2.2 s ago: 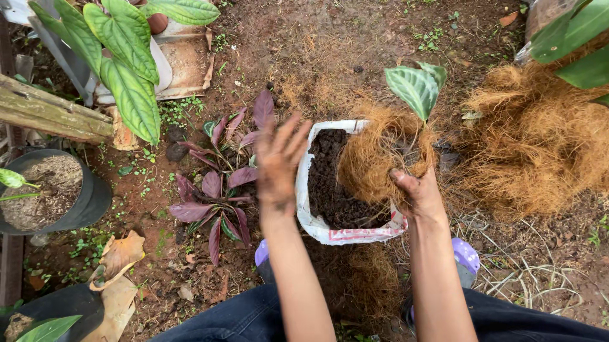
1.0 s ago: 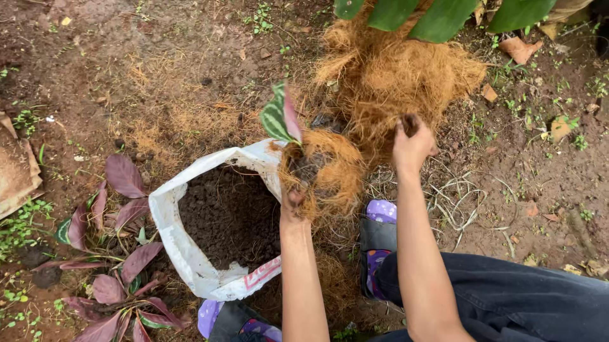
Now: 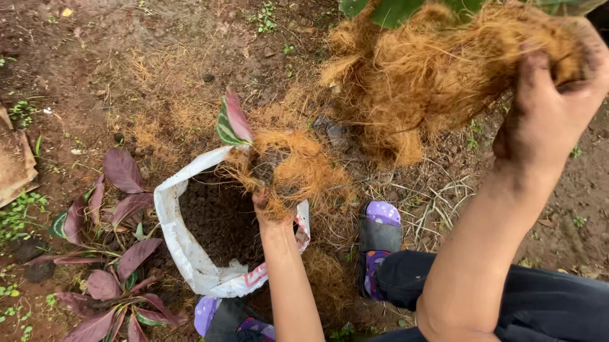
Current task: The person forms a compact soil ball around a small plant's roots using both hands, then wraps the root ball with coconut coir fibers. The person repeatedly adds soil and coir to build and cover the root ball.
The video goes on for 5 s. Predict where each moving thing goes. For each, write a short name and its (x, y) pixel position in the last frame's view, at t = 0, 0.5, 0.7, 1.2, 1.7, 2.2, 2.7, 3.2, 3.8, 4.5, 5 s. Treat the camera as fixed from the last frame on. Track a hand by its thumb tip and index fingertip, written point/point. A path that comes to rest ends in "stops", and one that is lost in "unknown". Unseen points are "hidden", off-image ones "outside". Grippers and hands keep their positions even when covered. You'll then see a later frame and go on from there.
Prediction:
small plant with coir-wrapped root ball: (283, 169) (251, 179) (257, 174) (254, 169) (235, 204) (203, 202) (197, 205) (203, 208) (188, 208) (183, 215) (186, 219)
large clump of coconut coir: (457, 71) (378, 118) (378, 118) (393, 103) (181, 250) (205, 202) (207, 219) outside (125, 250) outside outside
left hand: (258, 173)/(267, 159) (236, 179)/(246, 163) (235, 180)/(245, 163) (241, 186)/(247, 158) (269, 199)/(243, 179) (241, 217)/(210, 196) (254, 221)/(214, 198) (240, 217)/(200, 194) (208, 225)/(176, 212) (203, 240)/(175, 223) (217, 264)/(180, 215)
right hand: (501, 55)/(527, 47) (399, 142)/(411, 113) (341, 177)/(360, 155) (409, 100)/(416, 82) (297, 215)/(314, 170) (210, 224)/(253, 180) (220, 307)/(216, 216) (290, 229)/(250, 186) (248, 194)/(241, 173) (181, 256)/(174, 243) (212, 247)/(190, 245)

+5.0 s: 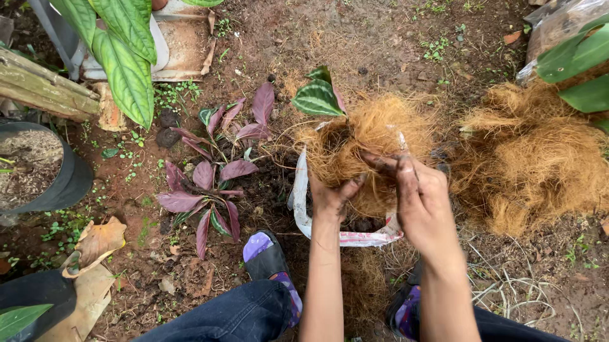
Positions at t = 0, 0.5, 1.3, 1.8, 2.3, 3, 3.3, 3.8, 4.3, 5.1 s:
small plant with coir-wrapped root ball: (338, 150) (342, 172) (414, 138) (499, 115) (434, 142) (390, 170) (373, 166) (368, 166) (352, 166) (345, 159)
large clump of coconut coir: (385, 133) (368, 177) hidden hidden hidden hidden hidden hidden hidden hidden
left hand: (355, 191)/(322, 148) (343, 203)/(330, 168) (363, 155)/(364, 101) (422, 258)/(419, 186) (425, 192)/(367, 97) (384, 218)/(366, 150) (389, 204)/(368, 154) (351, 170)/(356, 162) (347, 161)/(351, 153) (338, 158)/(343, 149)
right hand: (398, 165)/(376, 157) (338, 214)/(373, 129) (398, 163)/(428, 121) (487, 144)/(485, 128) (416, 184)/(441, 139) (415, 180)/(422, 147) (422, 175)/(402, 136) (546, 170)/(509, 145) (434, 190)/(452, 193) (507, 165)/(503, 162)

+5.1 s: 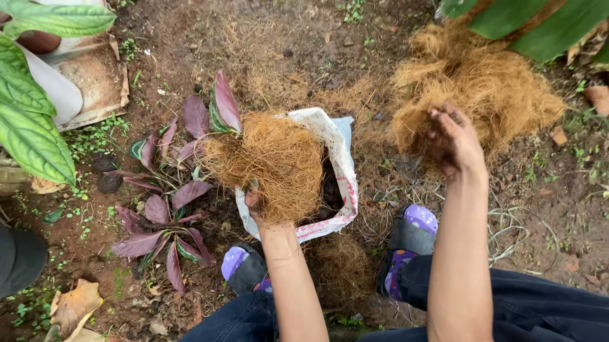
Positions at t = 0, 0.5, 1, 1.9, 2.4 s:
small tuft of coconut coir: (419, 128) (463, 112) (398, 99) (277, 158) (267, 157)
left hand: (255, 168)/(263, 151) (241, 173)/(248, 151) (238, 181)/(246, 153) (248, 195)/(241, 173) (246, 183)/(265, 162)
right hand: (436, 113)/(434, 108) (442, 123)/(455, 112) (385, 129)/(386, 125) (285, 207)/(275, 184) (286, 269)/(254, 236)

